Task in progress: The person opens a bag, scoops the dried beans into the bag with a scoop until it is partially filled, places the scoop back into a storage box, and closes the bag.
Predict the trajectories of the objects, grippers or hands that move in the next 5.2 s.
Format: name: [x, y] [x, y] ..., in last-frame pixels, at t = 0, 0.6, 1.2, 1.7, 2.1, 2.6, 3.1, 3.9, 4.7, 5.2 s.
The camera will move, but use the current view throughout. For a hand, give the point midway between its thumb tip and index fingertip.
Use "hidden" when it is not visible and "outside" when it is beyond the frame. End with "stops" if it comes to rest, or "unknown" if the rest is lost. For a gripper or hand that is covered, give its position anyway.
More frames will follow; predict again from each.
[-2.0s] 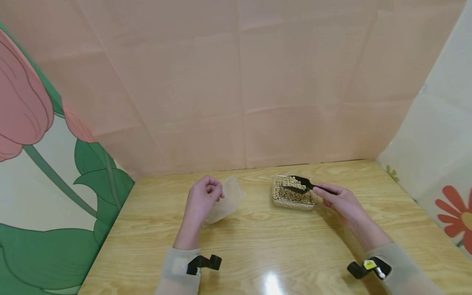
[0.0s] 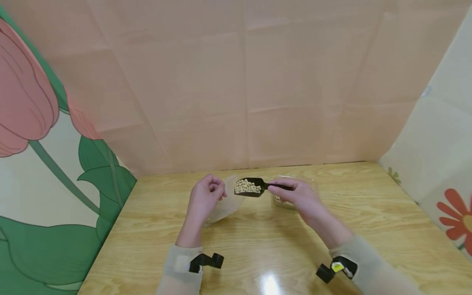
black plastic scoop: [258, 187] [251, 188] [251, 187] [250, 186] [258, 182] [283, 178] [303, 181] [321, 185] [320, 187] [320, 190]
right hand: [278, 186] [268, 186] [265, 186] [263, 187] [273, 183] [301, 180] [321, 181] [336, 184] [335, 185] [333, 186]

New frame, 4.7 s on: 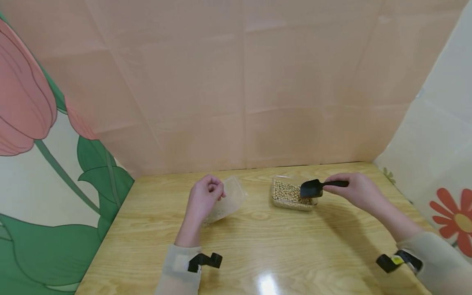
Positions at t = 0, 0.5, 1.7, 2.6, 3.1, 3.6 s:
black plastic scoop: [318, 187] [317, 189] [307, 193] [302, 194] [296, 193] hidden
right hand: [332, 184] [330, 186] [320, 191] [316, 193] [310, 192] unknown

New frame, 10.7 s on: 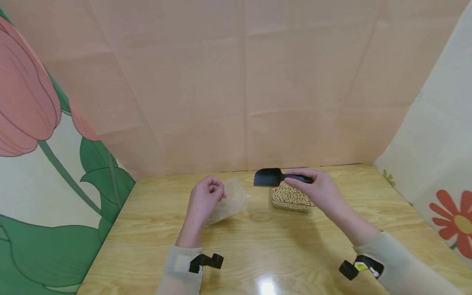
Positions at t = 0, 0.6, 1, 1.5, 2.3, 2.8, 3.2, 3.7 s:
black plastic scoop: [277, 177] [302, 180] [312, 182] [319, 187] [314, 186] [308, 189] [304, 191] hidden
right hand: [295, 177] [319, 179] [329, 181] [333, 185] [326, 185] [321, 186] [318, 188] unknown

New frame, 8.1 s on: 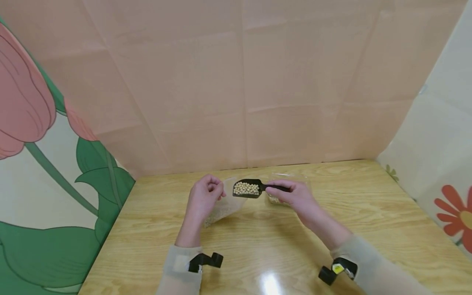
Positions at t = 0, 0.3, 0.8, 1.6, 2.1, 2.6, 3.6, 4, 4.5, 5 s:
black plastic scoop: [257, 188] [253, 189] [252, 188] [248, 189] [251, 187] [274, 177] [310, 177] [314, 179] [314, 185] [306, 190]
right hand: [275, 187] [271, 187] [266, 188] [261, 190] [265, 188] [290, 177] [325, 176] [327, 178] [326, 182] [317, 187]

